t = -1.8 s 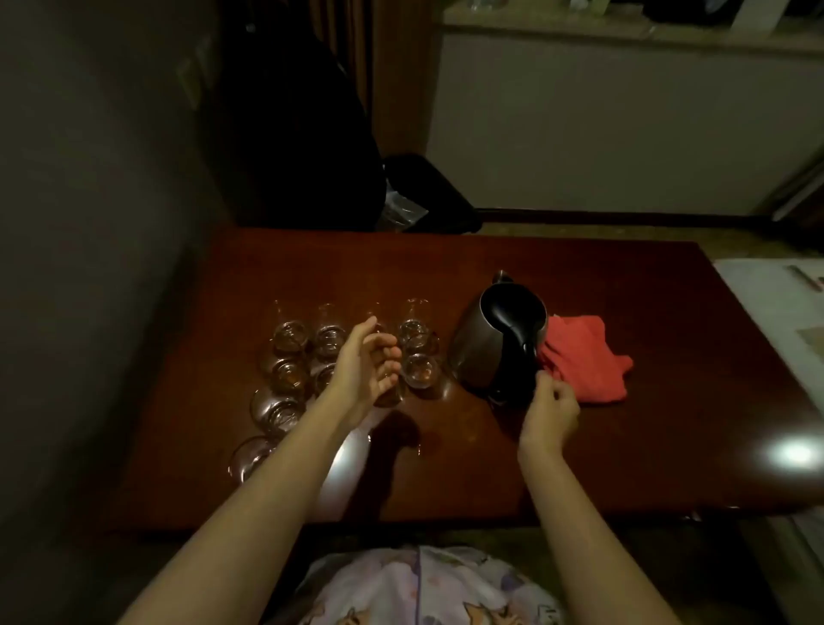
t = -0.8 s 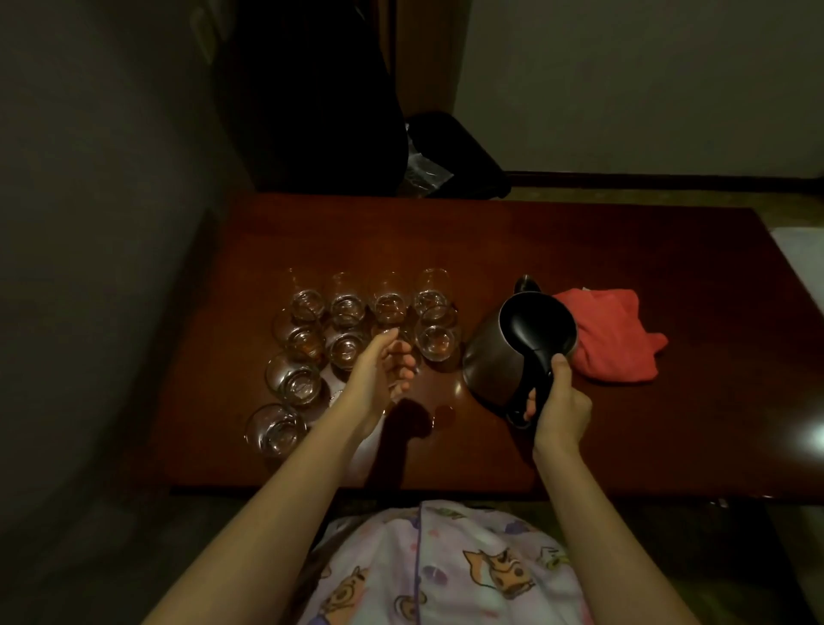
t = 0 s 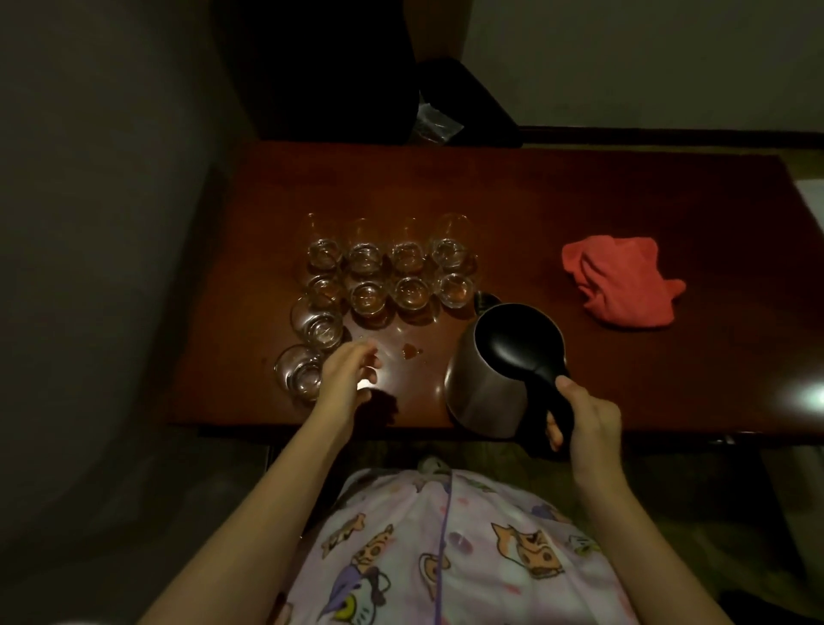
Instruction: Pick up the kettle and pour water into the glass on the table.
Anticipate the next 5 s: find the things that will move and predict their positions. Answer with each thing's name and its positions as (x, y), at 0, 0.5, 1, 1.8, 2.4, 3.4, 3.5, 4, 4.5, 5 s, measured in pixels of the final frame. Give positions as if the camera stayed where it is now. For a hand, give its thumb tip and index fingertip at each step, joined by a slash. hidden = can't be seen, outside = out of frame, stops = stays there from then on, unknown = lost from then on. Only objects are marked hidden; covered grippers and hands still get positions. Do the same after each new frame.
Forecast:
steel kettle with black lid: (509, 369) (422, 392) (401, 398) (419, 400) (427, 409) (442, 420) (444, 420) (442, 419) (439, 415) (437, 411)
clear drinking glass: (301, 374) (301, 369) (306, 371) (333, 379) (340, 384) (353, 392) (355, 392) (355, 388) stops
left hand: (373, 343)/(377, 351) (329, 384)/(277, 341) (334, 388)/(293, 350) (363, 406)/(327, 353) (369, 413)/(334, 357) (383, 421)/(348, 365) (383, 423)/(348, 366) (381, 420)/(350, 362) stops
right hand: (555, 379)/(551, 422) (472, 395)/(492, 445) (444, 394)/(479, 436) (461, 398)/(501, 436) (463, 408)/(503, 445) (462, 418)/(519, 455) (464, 418)/(519, 455) (460, 416)/(518, 453) (458, 417)/(512, 450) (454, 412)/(508, 445)

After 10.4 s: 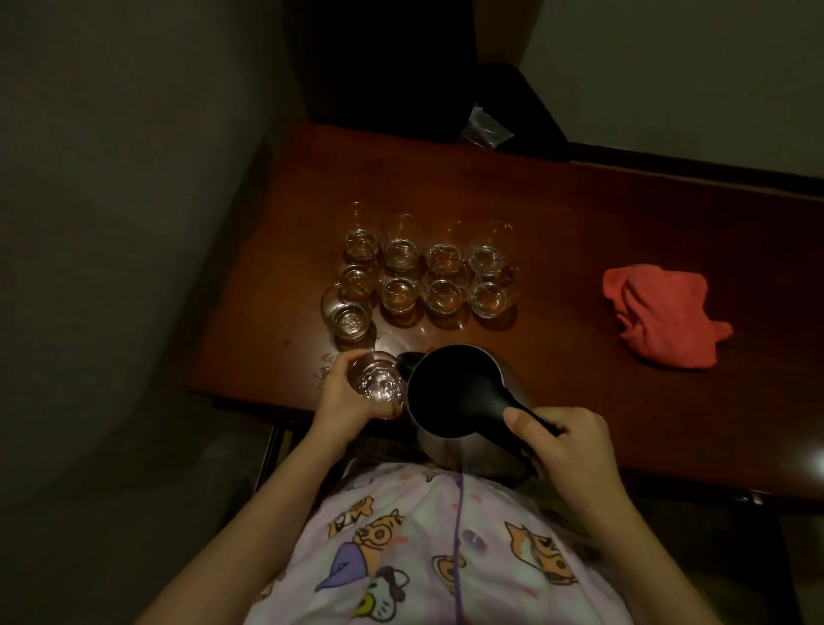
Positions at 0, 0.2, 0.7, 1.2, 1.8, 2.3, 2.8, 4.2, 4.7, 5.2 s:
steel kettle with black lid: (463, 405) (459, 394) (447, 368) (440, 363) (466, 373) (483, 378) (496, 374) (505, 369) (510, 369) (514, 366)
clear drinking glass: (377, 379) (364, 374) (336, 355) (333, 350) (336, 356) stops
clear drinking glass: (348, 313) (348, 313) (348, 313) (348, 313) (350, 307) (367, 315) (409, 336) (417, 340) stops
left hand: (400, 412)/(373, 352) (388, 405)/(359, 349) (360, 384)/(328, 334) (361, 369)/(328, 329) (378, 322)/(334, 285) (384, 341)/(363, 289) (427, 365)/(410, 309) (433, 367)/(417, 310) (436, 366)/(421, 311) (439, 364)/(423, 309)
right hand: (504, 410)/(537, 458) (501, 402)/(523, 449) (486, 372)/(512, 419) (478, 368)/(504, 407) (505, 381)/(534, 431) (524, 384)/(555, 435) (534, 377)/(564, 427) (523, 366)/(568, 412) (524, 363)/(571, 411) (529, 361)/(577, 409)

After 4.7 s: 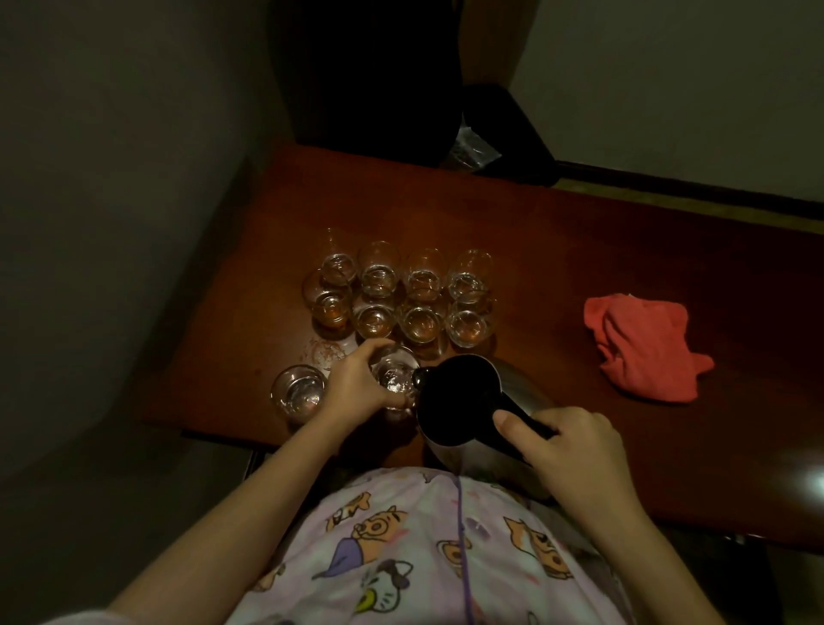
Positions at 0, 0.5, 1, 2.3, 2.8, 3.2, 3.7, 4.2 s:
steel kettle with black lid: (476, 416) (480, 413) (482, 412) (487, 417) (491, 420) (485, 405) (456, 378) (464, 366)
clear drinking glass: (394, 372) (395, 370) (398, 368) (404, 373) (407, 372) (405, 358) (358, 340) (327, 328)
left hand: (408, 403)/(394, 343) (411, 400)/(395, 341) (410, 398)/(400, 339) (418, 402)/(404, 341) (421, 399)/(405, 341) (417, 388)/(400, 329) (375, 373)/(357, 318) (344, 359)/(322, 307)
right hand: (490, 411)/(539, 462) (496, 409)/(544, 462) (497, 409)/(543, 458) (501, 413)/(551, 468) (508, 416)/(555, 470) (527, 408)/(546, 463) (489, 379)/(525, 427) (487, 368)/(521, 418)

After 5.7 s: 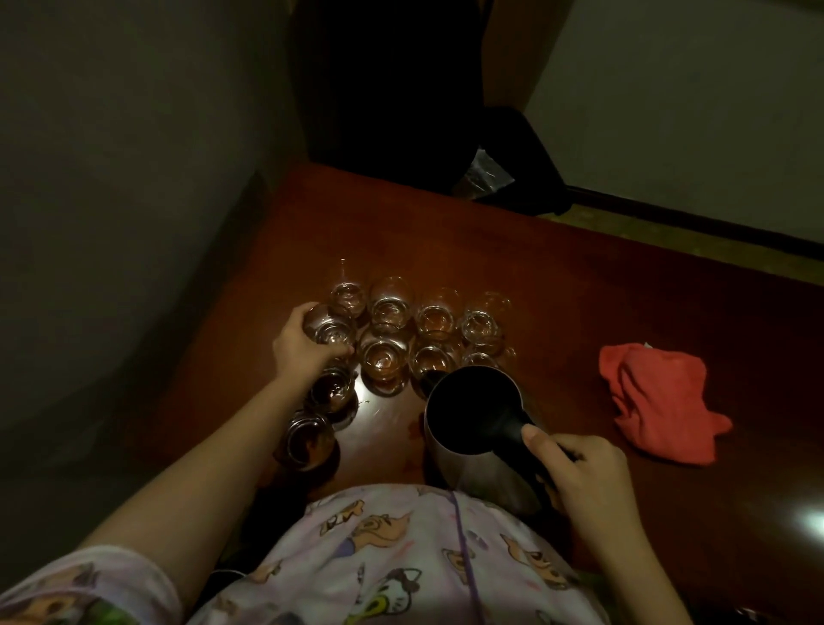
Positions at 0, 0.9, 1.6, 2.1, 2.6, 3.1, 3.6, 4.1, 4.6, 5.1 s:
steel kettle with black lid: (482, 428) (491, 436) (495, 441) (497, 447) (507, 457) (508, 460) (506, 459) (506, 463) stops
clear drinking glass: (330, 330) (359, 350) (390, 413) (391, 408) (394, 410) (402, 414) (402, 414) (402, 416) stops
left hand: (353, 350)/(319, 306) (391, 389)/(358, 314) (406, 453)/(392, 380) (409, 445)/(394, 376) (415, 445)/(398, 380) (421, 451)/(407, 384) (418, 453)/(405, 385) (419, 455)/(406, 387) stops
right hand: (523, 431)/(548, 490) (539, 430)/(564, 492) (537, 432)/(570, 504) (530, 439)/(570, 504) (544, 471)/(586, 506) (541, 474)/(587, 506) (529, 470)/(588, 504) (540, 480)/(588, 505) (538, 485)/(586, 507) (539, 486)/(584, 508)

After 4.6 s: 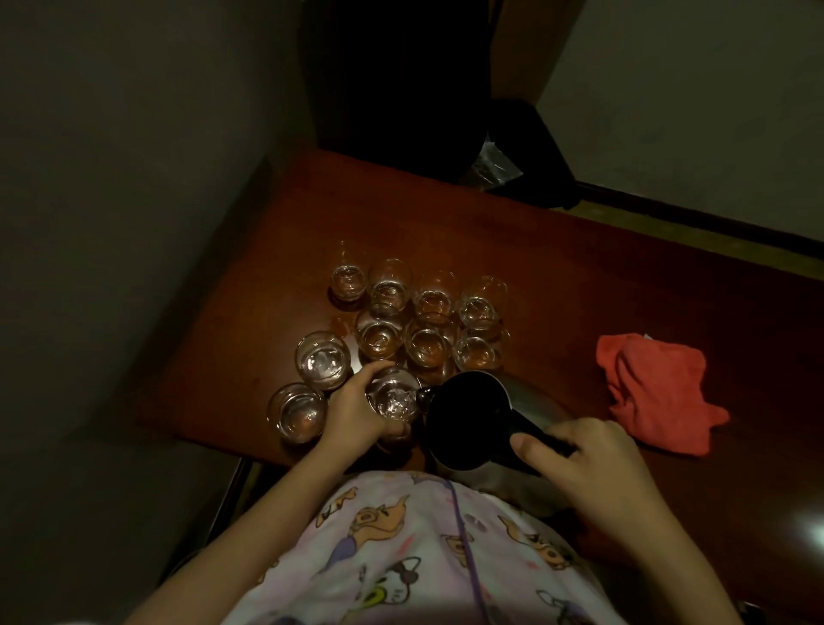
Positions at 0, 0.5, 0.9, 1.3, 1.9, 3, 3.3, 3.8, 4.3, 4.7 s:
steel kettle with black lid: (487, 433) (486, 436) (488, 437) (487, 439) (491, 441) (471, 401) (468, 394) (457, 381) (450, 379) (448, 379)
clear drinking glass: (393, 396) (391, 397) (391, 399) (391, 400) (392, 402) (317, 295) (318, 294) (334, 304) (334, 311) (335, 313)
left hand: (408, 431)/(396, 366) (407, 431)/(396, 368) (407, 434)/(396, 371) (406, 436)/(395, 372) (405, 440)/(394, 374) (345, 329)/(318, 263) (340, 320)/(312, 266) (350, 325)/(327, 278) (351, 323)/(327, 282) (357, 276)/(331, 238)
right hand: (515, 450)/(564, 477) (515, 451)/(562, 479) (515, 454)/(565, 479) (508, 452)/(566, 481) (506, 450)/(570, 484) (529, 411)/(539, 464) (517, 403)/(533, 455) (500, 391)/(521, 445) (488, 386)/(512, 438) (485, 389)/(504, 439)

